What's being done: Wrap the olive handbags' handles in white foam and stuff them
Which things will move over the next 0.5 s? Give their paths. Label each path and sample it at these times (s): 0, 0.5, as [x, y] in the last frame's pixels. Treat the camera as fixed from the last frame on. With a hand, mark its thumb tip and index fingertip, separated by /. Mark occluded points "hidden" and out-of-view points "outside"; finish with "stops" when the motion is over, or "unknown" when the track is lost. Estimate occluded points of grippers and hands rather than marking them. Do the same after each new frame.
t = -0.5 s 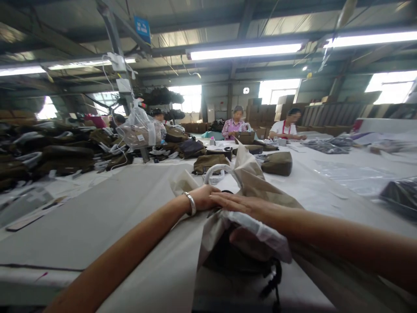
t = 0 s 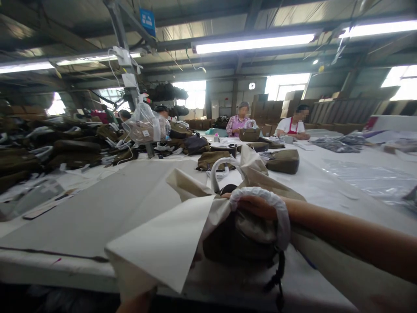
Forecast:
large beige stuffing paper: [195, 222] [214, 178]
right hand: [237, 205]/[223, 205] [235, 216]/[221, 189]

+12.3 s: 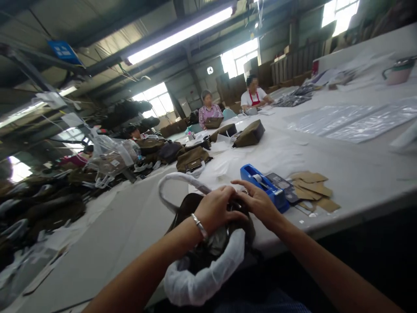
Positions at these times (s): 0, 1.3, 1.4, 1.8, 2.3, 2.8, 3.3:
olive handbag with foam-wrapped handles: [208, 235] [206, 232] [204, 233] [207, 236] [200, 226] [201, 225] [205, 232]
left hand: [245, 215]/[236, 200] [157, 233]/[157, 237] [157, 236]/[156, 239] [159, 245]/[155, 233] [203, 242]/[203, 231] [215, 225]/[213, 212] [208, 202]/[217, 193]
right hand: [236, 191]/[232, 183] [245, 185]/[244, 182] [242, 185]/[242, 181] [251, 215]/[256, 209] [234, 234]/[235, 222] [241, 226]/[237, 219] [229, 200]/[222, 199]

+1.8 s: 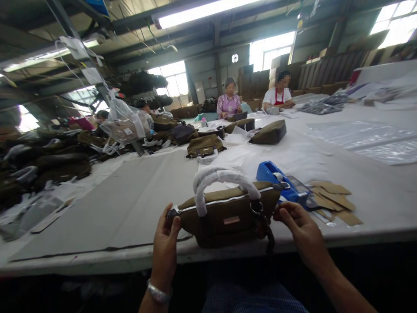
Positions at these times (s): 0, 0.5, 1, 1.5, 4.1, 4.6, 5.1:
olive handbag with foam-wrapped handles: [227, 217] [223, 207] [223, 206] [231, 213] hidden hidden [227, 200]
white foam tie strip: hidden hidden hidden hidden [218, 173] [226, 169] [237, 162]
left hand: [177, 215]/[171, 204] [227, 222]/[229, 211] [239, 209]/[237, 197] [239, 184]/[248, 178] unknown
right hand: [279, 207]/[279, 204] [257, 221]/[258, 211] [267, 216]/[261, 209] [261, 187]/[252, 185] [229, 176]/[227, 172] [225, 188]/[230, 188] [230, 150]/[234, 151]

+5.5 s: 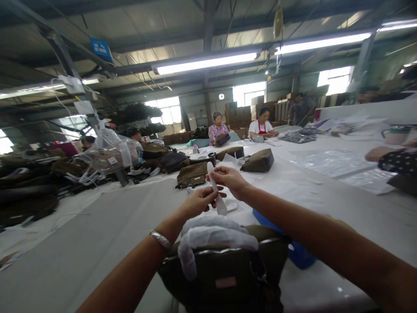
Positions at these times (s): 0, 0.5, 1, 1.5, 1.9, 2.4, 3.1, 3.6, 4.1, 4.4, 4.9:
olive handbag with foam-wrapped handles: [225, 274] [225, 274] [225, 274] [225, 274] [225, 274] [240, 281] [238, 292] [238, 301] outside outside outside
white foam tie strip: [215, 187] [214, 191] [221, 188] [226, 198] [233, 182] [239, 183] [254, 187] [254, 225] [274, 247] [321, 284] outside
white foam tie strip: hidden hidden [211, 201] [208, 192] [207, 212] hidden hidden hidden hidden hidden hidden
left hand: [225, 192]/[225, 191] [223, 197]/[216, 206] [217, 199]/[215, 205] [212, 195]/[209, 203] [200, 192]/[201, 195] [200, 239]/[203, 223] [202, 229]/[203, 218] [221, 256]/[218, 247] [214, 235]/[205, 260] [232, 244]/[219, 253] [226, 272]/[250, 243]
right hand: [209, 172]/[212, 174] [209, 191]/[211, 190] [212, 192]/[216, 195] [215, 195]/[215, 197] [232, 180]/[231, 182] [244, 218]/[230, 190] [246, 195]/[250, 201] [248, 235]/[242, 228] [265, 254]/[251, 245] [298, 297]/[273, 285] outside

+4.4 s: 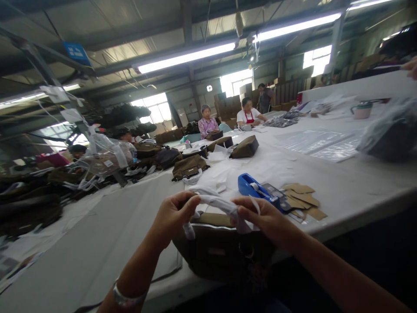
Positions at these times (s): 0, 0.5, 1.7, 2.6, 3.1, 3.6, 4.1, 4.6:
olive handbag with foam-wrapped handles: [220, 248] [221, 259] [204, 236] [202, 234] [197, 239] [199, 238] stops
white foam tie strip: [251, 209] [257, 250] [235, 201] [209, 201] [192, 190] [186, 192] [182, 185] [183, 188]
left hand: [200, 197]/[197, 208] [198, 213]/[209, 193] [213, 195]/[209, 193] [180, 183]/[189, 181] [185, 185]/[184, 183] [184, 183]/[184, 183] [181, 183]/[182, 178] [180, 189]/[183, 180]
right hand: [235, 215]/[228, 218] [253, 250]/[248, 256] [243, 183]/[229, 188] [213, 207]/[213, 213] [201, 197]/[201, 193] [197, 199]/[186, 189] [184, 190]/[188, 194] [184, 189]/[185, 192]

